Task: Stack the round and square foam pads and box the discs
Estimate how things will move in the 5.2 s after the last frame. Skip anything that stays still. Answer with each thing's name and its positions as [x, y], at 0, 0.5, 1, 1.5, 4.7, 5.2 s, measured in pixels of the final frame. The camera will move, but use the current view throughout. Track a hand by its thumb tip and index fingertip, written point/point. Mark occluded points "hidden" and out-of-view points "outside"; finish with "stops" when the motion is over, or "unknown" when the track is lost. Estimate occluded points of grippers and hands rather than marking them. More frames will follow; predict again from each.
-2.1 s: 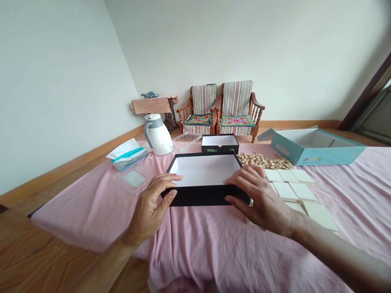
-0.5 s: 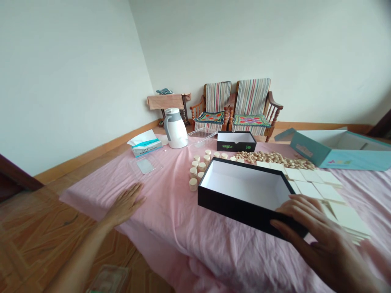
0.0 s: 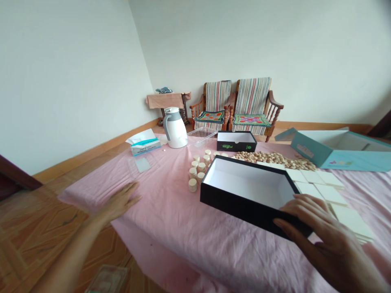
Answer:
shallow black box with white interior: [252, 192] [215, 181] [152, 162] [158, 170] [172, 221] [221, 222]
stack of round cream foam pads: [192, 185] [192, 185] [192, 185] [192, 185] [224, 171] [207, 196]
left hand: [140, 196]/[139, 183] [181, 207]/[184, 198] [141, 177]/[136, 179] [166, 183]/[164, 187] [126, 243]/[128, 253] [185, 238]/[185, 240]
right hand: [278, 223]/[280, 219] [241, 208]/[240, 209] [240, 220]/[232, 215] [218, 235]/[222, 247] [222, 174]/[225, 172] [211, 202]/[209, 197]

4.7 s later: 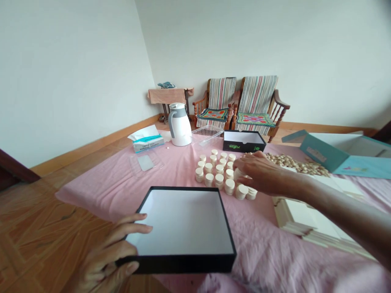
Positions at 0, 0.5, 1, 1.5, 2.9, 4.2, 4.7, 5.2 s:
shallow black box with white interior: [182, 228] [235, 230] [234, 226] [233, 228] [233, 223] stops
stack of round cream foam pads: [238, 174] [219, 201] [210, 195] [203, 190] stops
stack of round cream foam pads: [199, 174] [199, 174] [199, 174] [199, 174] [199, 174] [199, 175] [226, 198] [226, 203]
left hand: [132, 252]/[134, 264] [197, 248]/[197, 249] [202, 246]/[195, 204] [202, 244]/[195, 205] [195, 177]/[200, 167] [200, 178]/[205, 177] [225, 202]/[228, 200] [225, 209]/[229, 202]
right hand: [235, 178]/[239, 176] [224, 208]/[222, 203] [209, 206]/[202, 200] [220, 210]/[216, 214] [260, 183]/[252, 182] [276, 190]/[268, 186] [278, 191]/[269, 186] [271, 196]/[259, 196]

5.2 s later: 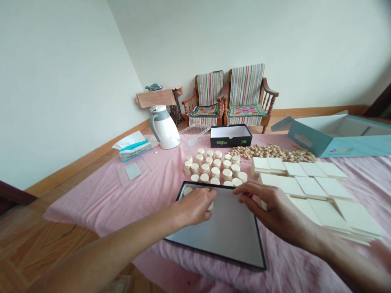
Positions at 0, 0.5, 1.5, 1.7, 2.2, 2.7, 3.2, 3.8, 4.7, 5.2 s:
stack of round cream foam pads: [210, 205] [208, 202] [196, 193] [196, 193] [195, 194] hidden hidden [197, 194] stops
left hand: [208, 212]/[212, 204] [181, 176]/[181, 175] [182, 186]/[186, 186] [182, 186]/[185, 185] [182, 186]/[185, 186] [181, 186]/[185, 187] [181, 186]/[185, 187] [181, 187]/[184, 188] [185, 198]/[189, 181] [185, 195]/[191, 181]
right hand: [244, 197]/[234, 197] [228, 235]/[215, 233] [205, 215]/[199, 207] [205, 213]/[199, 206] [201, 193]/[200, 192] [193, 193]/[189, 194] [188, 193]/[188, 192] [199, 180]/[198, 182] [190, 196]/[181, 184] [201, 198]/[191, 189]

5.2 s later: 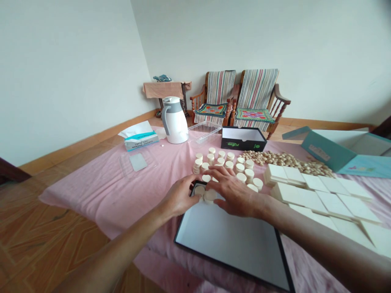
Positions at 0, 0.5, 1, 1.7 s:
left hand: [199, 195]/[205, 181] [192, 186]/[198, 182] [192, 178]/[191, 176] [183, 175]/[180, 172]
right hand: [217, 201]/[206, 190] [231, 204]/[230, 213] [230, 212]/[221, 213] [267, 187]/[262, 183]

